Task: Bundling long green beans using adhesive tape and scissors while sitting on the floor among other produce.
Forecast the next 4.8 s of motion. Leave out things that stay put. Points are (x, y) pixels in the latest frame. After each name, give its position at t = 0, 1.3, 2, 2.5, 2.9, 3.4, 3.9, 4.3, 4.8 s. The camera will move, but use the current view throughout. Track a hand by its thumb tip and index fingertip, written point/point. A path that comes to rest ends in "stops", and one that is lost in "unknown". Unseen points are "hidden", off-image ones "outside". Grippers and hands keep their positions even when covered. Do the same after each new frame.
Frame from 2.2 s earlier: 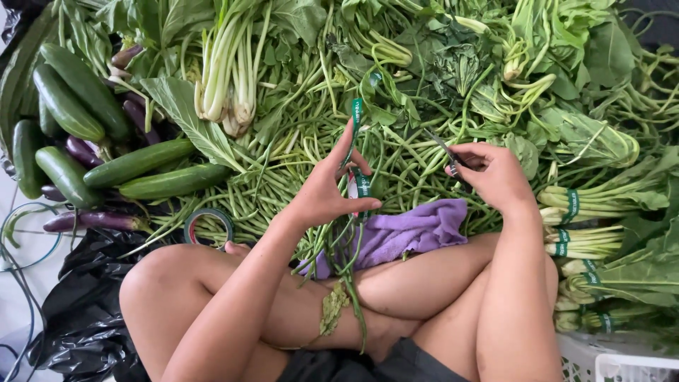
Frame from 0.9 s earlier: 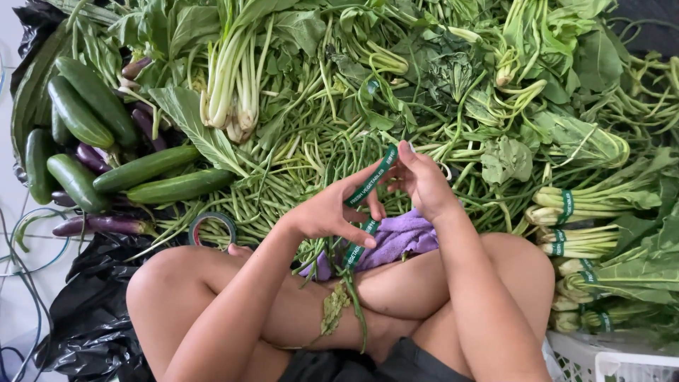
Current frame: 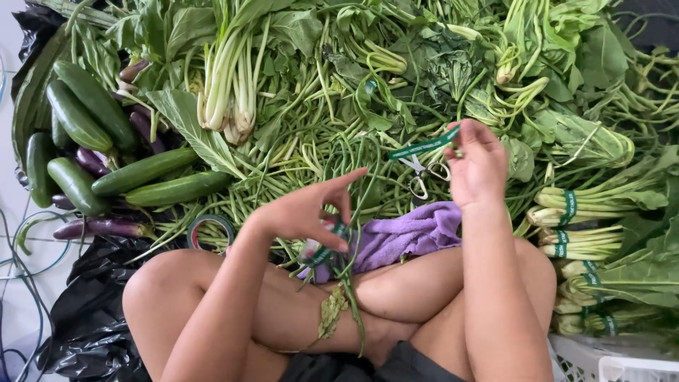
green tape roll: (324, 244) (285, 219) stops
green printed tape strip: (424, 145) (400, 107) (379, 116) (372, 102) (408, 95) (404, 86) (382, 89) (394, 87) (341, 114)
bunch of long green beans: (348, 207) (339, 214) (335, 210) (335, 206) (335, 200) (330, 199) (336, 196) (344, 189) (318, 175)
left hand: (342, 252)/(359, 166) (355, 177)/(337, 152) (353, 170)/(332, 149) (356, 178)/(343, 156) (348, 165)/(346, 163) (348, 163)/(347, 161) (364, 180)/(358, 176) (359, 175)/(364, 159) (305, 131)/(304, 120)
right hand: (468, 123)/(466, 125) (368, 161)/(397, 118) (356, 169)/(382, 123) (350, 165)/(380, 118) (391, 131)/(426, 95) (376, 141)/(419, 92) (381, 139)/(404, 85) (361, 148)/(410, 89) (339, 173)/(350, 113)

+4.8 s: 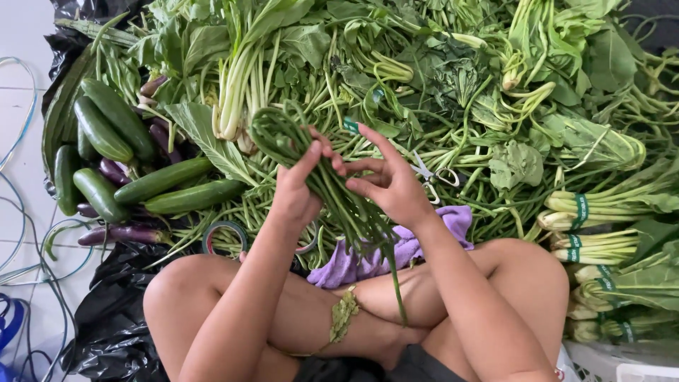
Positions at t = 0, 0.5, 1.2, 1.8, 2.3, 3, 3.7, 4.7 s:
green printed tape strip: (351, 126) (389, 112) (402, 83) (398, 111) (414, 96) (353, 171) (366, 169) (370, 174)
bunch of long green beans: (329, 186) (322, 193) (405, 211) (384, 217) (381, 221) (376, 239) (367, 228) (365, 217)
left hand: (316, 144)/(315, 133) (331, 147)/(326, 156) (419, 247)/(423, 236) (401, 217)/(404, 216) (394, 198)/(394, 205) (395, 201)/(380, 197) (369, 199)/(374, 186) (328, 162)/(364, 187)
right hand: (350, 184)/(360, 125) (376, 155)/(405, 104) (402, 147)/(445, 84) (375, 165)/(409, 107) (430, 118)/(444, 97) (361, 170)/(365, 163) (384, 169)/(384, 160) (402, 168)/(404, 160)

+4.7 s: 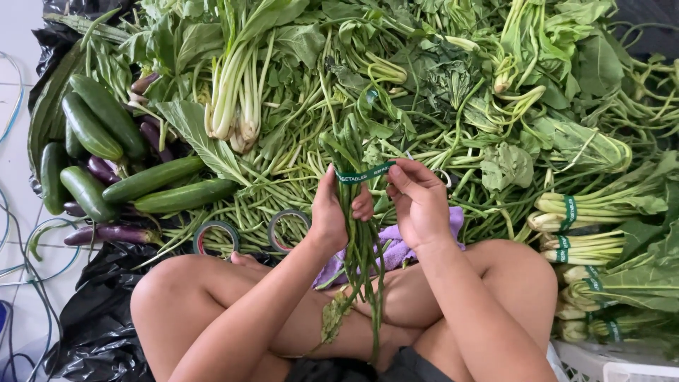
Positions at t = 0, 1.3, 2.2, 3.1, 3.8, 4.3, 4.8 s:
green printed tape strip: (363, 174) (405, 244) (392, 240) (430, 157) (531, 150) outside outside
bunch of long green beans: (358, 218) (416, 244) (407, 238) (401, 188) (459, 183) outside (674, 240)
left hand: (321, 162)/(357, 187) (401, 224)/(385, 247) (379, 216)/(392, 234) (394, 214)/(391, 231) (406, 251)/(407, 234) (393, 250)/(399, 238) (391, 243)/(395, 237)
right hand: (396, 168)/(397, 160) (404, 214)/(403, 215) (392, 208)/(391, 217) (449, 153)/(410, 136) (498, 146)/(511, 136) outside outside

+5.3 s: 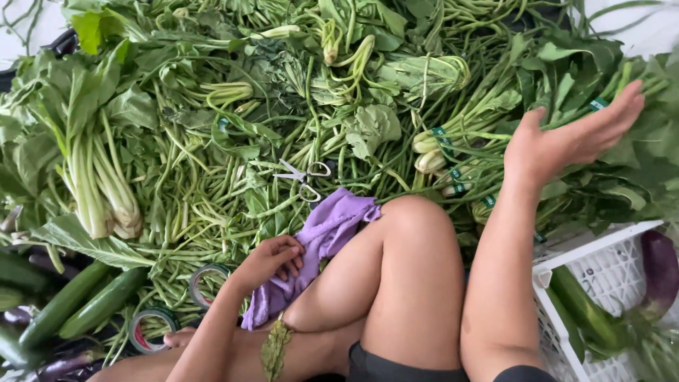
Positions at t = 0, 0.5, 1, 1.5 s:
purple cloth: (316, 239) (311, 250) (304, 250) (303, 259)
left hand: (296, 250)/(302, 254) (299, 256)/(301, 258) (303, 291)/(305, 280) (302, 282)/(306, 272)
right hand: (543, 120)/(631, 86) (326, 251)/(313, 219) (321, 246)/(321, 242) (307, 251)/(317, 246)

